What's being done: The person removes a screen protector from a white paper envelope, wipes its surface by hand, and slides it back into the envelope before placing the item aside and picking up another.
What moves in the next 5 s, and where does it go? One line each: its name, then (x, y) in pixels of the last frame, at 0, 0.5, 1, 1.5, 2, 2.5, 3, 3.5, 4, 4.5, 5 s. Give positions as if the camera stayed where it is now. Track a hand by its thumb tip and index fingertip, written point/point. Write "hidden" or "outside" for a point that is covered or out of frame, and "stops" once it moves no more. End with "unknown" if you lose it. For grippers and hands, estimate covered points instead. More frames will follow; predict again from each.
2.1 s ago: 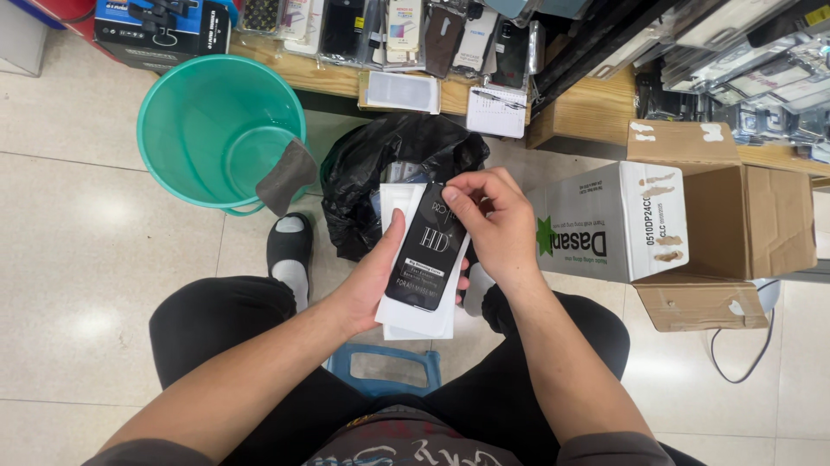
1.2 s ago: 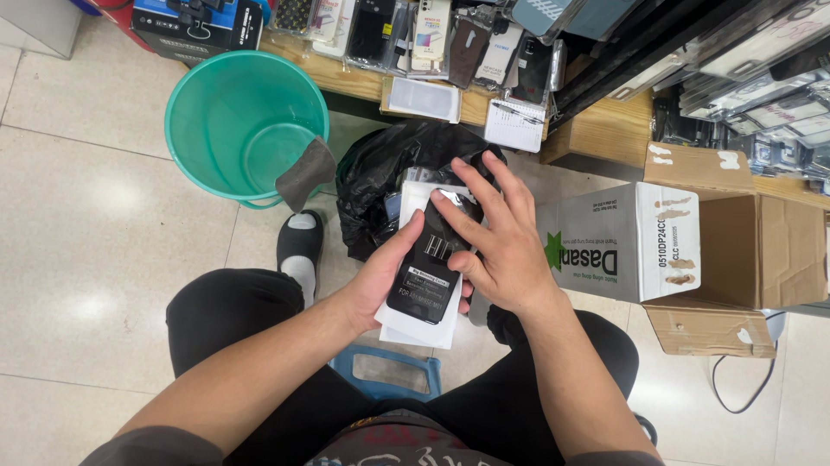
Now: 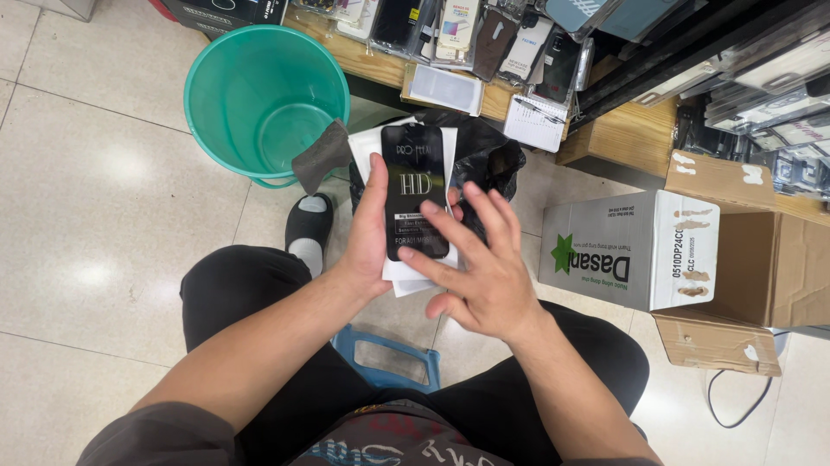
stack of white paper envelopes: (403, 207) (413, 214) (436, 241) (430, 237) (404, 213) (439, 243) (426, 230) (423, 218) (437, 237) (427, 226) (450, 227)
black HD screen protector: (415, 192) (428, 204) (453, 240) (447, 235) (419, 201) (456, 245) (442, 227) (440, 212) (452, 232) (442, 222) (502, 228)
white paper envelope: (419, 207) (430, 218) (452, 253) (446, 247) (422, 217) (450, 259) (438, 243) (440, 229) (447, 247) (440, 239) (457, 277)
left hand: (374, 155)/(450, 188) (404, 169)/(463, 194) (445, 209)/(491, 234) (435, 202)/(477, 230) (400, 163)/(455, 173) (440, 202)/(484, 248) (414, 179)/(477, 194) (405, 170)/(474, 201) (422, 183)/(476, 196) (412, 177)/(467, 204) (492, 255)/(496, 255)
right hand: (426, 325)/(399, 257) (470, 306)/(437, 238) (505, 284)/(479, 201) (483, 302)/(460, 212) (440, 340)/(409, 263) (496, 293)/(486, 185) (449, 320)/(419, 243) (465, 356)/(425, 261) (451, 305)/(436, 223) (455, 308)/(449, 239) (505, 227)/(539, 180)

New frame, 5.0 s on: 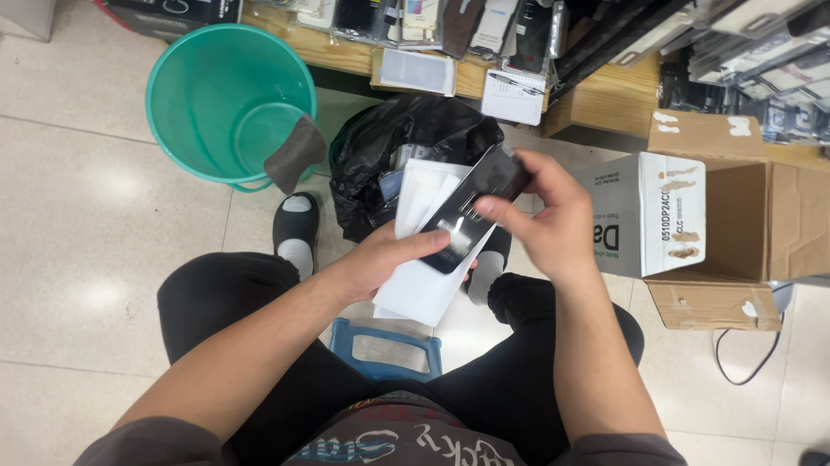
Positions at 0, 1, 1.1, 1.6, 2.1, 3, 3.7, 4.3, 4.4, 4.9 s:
black HD screen protector: (472, 208) (567, 175) stops
white paper envelope: (429, 264) (447, 271) stops
left hand: (461, 237)/(469, 237) (455, 291)/(465, 249) (444, 289)/(457, 250) (447, 285)/(457, 247) (445, 285)/(456, 250) (451, 285)/(460, 248) (440, 278)/(460, 250) (441, 279)/(460, 256) stops
right hand: (478, 208)/(507, 154) (609, 164)/(626, 163) (609, 165)/(626, 164) (612, 168)/(631, 166) stops

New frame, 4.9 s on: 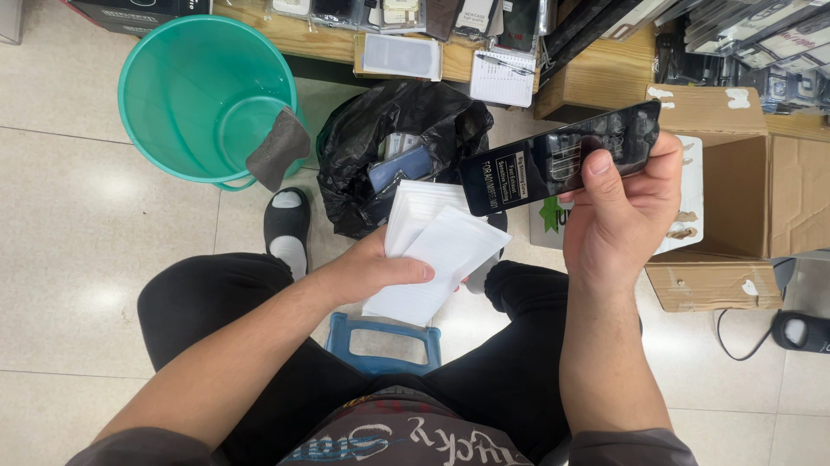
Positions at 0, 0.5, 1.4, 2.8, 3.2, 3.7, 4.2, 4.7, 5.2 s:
stack of white paper envelopes: (414, 215) (414, 216) (416, 219) (410, 215) (412, 212) (407, 214) (411, 217) (410, 211) (401, 202)
black HD screen protector: (560, 158) (557, 159) (557, 160) (561, 163) (568, 172) (534, 180) (505, 202) (469, 194) (450, 179)
white paper envelope: (434, 264) (434, 265) (437, 267) (433, 265) (432, 265) (430, 265) (430, 267) (427, 258) (425, 243)
left hand: (430, 276)/(452, 252) (430, 276)/(453, 254) (431, 278)/(453, 250) (429, 273)/(452, 244) (431, 266)/(452, 242) (435, 254)/(458, 246) (433, 259)/(446, 241) (447, 260)/(453, 231) (435, 237)/(435, 216)
right hand: (600, 155)/(625, 149) (595, 156)/(621, 150) (596, 158)/(621, 151) (597, 162)/(626, 156) (604, 172)/(641, 158) (561, 178)/(601, 161) (521, 202)/(549, 170) (474, 203)/(461, 177) (465, 214)/(467, 193)

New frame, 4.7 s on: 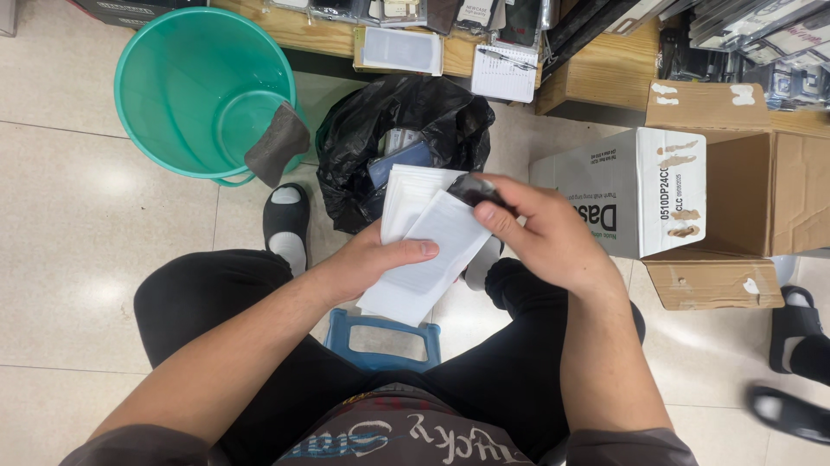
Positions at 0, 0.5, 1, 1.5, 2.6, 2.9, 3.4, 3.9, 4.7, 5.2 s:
stack of white paper envelopes: (410, 210) (401, 200) (398, 200) (381, 211) (373, 215) (370, 203) (381, 203) (392, 197) (389, 207) (399, 216)
black HD screen protector: (469, 193) (451, 178) hidden hidden hidden hidden hidden hidden hidden hidden
white paper envelope: (427, 258) (425, 242) (421, 248) (491, 139) (396, 47) stops
black HD screen protector: hidden hidden hidden hidden hidden hidden hidden (432, 189) (444, 170) (471, 178)
white paper envelope: hidden hidden hidden (388, 218) (387, 225) (399, 220) (401, 240) (404, 230) (420, 235) (419, 241)
left hand: (447, 260)/(453, 230) (435, 236)/(436, 214) (440, 237)/(436, 213) (398, 180)/(408, 183) (388, 209)/(395, 200) (413, 201)/(398, 184) (420, 234)/(406, 196) (422, 226)/(401, 189) (429, 240)/(427, 206) (417, 216)/(427, 215)
right hand: (475, 202)/(462, 175) (466, 213)/(468, 192) (445, 224)/(453, 201) (539, 123)/(546, 110) (433, 47)/(437, 46) (423, 165)/(418, 129) (444, 191)/(431, 188) (451, 187)/(453, 190) (467, 160)/(466, 160) (533, 124)/(530, 130)

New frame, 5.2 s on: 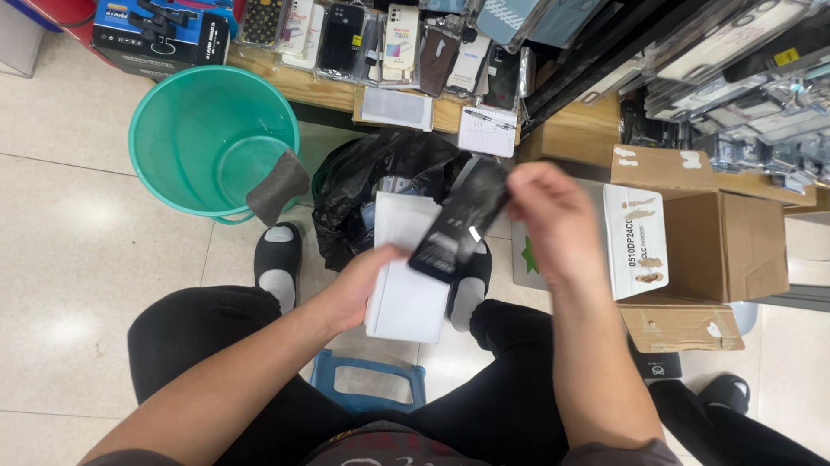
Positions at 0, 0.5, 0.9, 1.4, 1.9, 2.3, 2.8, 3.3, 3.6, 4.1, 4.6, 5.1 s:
stack of white paper envelopes: (396, 252) (391, 271) (386, 259) (386, 259) (390, 254) (378, 238) (347, 214) (360, 220) (378, 236) (391, 252) (363, 220) (391, 236)
black HD screen protector: (462, 220) (402, 260) (387, 284) (396, 265) (399, 260) (387, 241) (360, 214) (374, 224) (394, 243) (407, 263) (378, 226) (470, 221)
white paper envelope: (414, 276) (398, 286) (388, 279) (392, 274) (396, 269) (388, 251) (365, 220) (376, 232) (392, 248) (404, 267) (380, 234) (411, 264)
left hand: (413, 253)/(421, 252) (368, 204)/(435, 242) (355, 197)/(423, 241) (379, 212)/(429, 249) (391, 206)/(431, 227) (365, 194)/(415, 207) (331, 179)/(394, 192) (347, 190)/(402, 198) (376, 204)/(415, 219) (398, 226)/(428, 245) (350, 186)/(396, 196) (422, 256)/(422, 237)
right hand: (515, 176)/(513, 181) (425, 210)/(429, 207) (410, 233)/(421, 197) (398, 259)/(402, 195) (401, 287)/(387, 202) (387, 331)/(356, 250) (391, 340)/(354, 278) (424, 310)/(385, 253) (443, 290)/(401, 230) (442, 280)/(426, 187) (415, 355)/(368, 282) (466, 218)/(483, 173)

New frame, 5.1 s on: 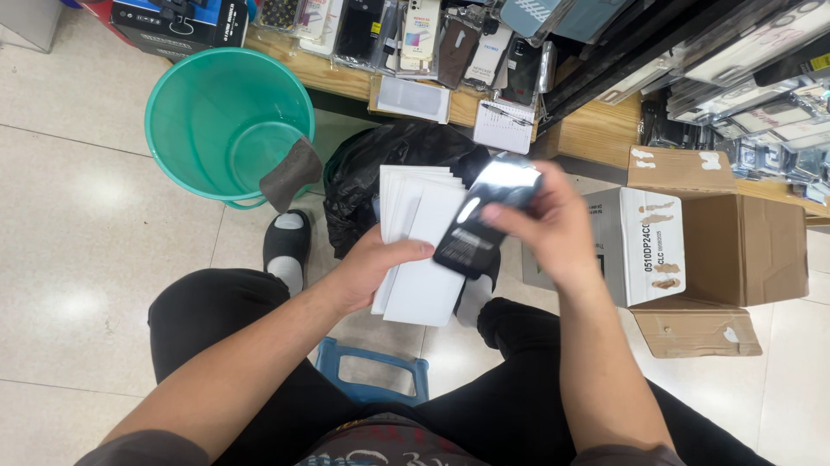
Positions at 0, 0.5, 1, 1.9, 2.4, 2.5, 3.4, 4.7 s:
stack of white paper envelopes: (406, 228) (415, 233) (410, 229) (408, 222) (411, 222) (411, 223) (390, 238) (409, 244)
black HD screen protector: (488, 216) (549, 172) (537, 175) (513, 192) (494, 209) (484, 210) hidden hidden
white paper envelope: (425, 256) (443, 273) (439, 273) (433, 269) (430, 273) (429, 275) (476, 127) (397, 101)
left hand: (437, 249)/(437, 230) (442, 275)/(446, 247) (436, 276)/(444, 248) (435, 265)/(436, 239) (439, 265)/(440, 237) (439, 264)/(439, 238) (431, 221)/(412, 219) (433, 251)/(424, 229)
right hand: (483, 212)/(504, 167) (586, 166)/(600, 163) (570, 169)/(586, 165) (533, 183)/(550, 170) (500, 214)/(502, 189) (486, 224)/(481, 202) (507, 136)/(508, 140) (452, 229)/(460, 204)

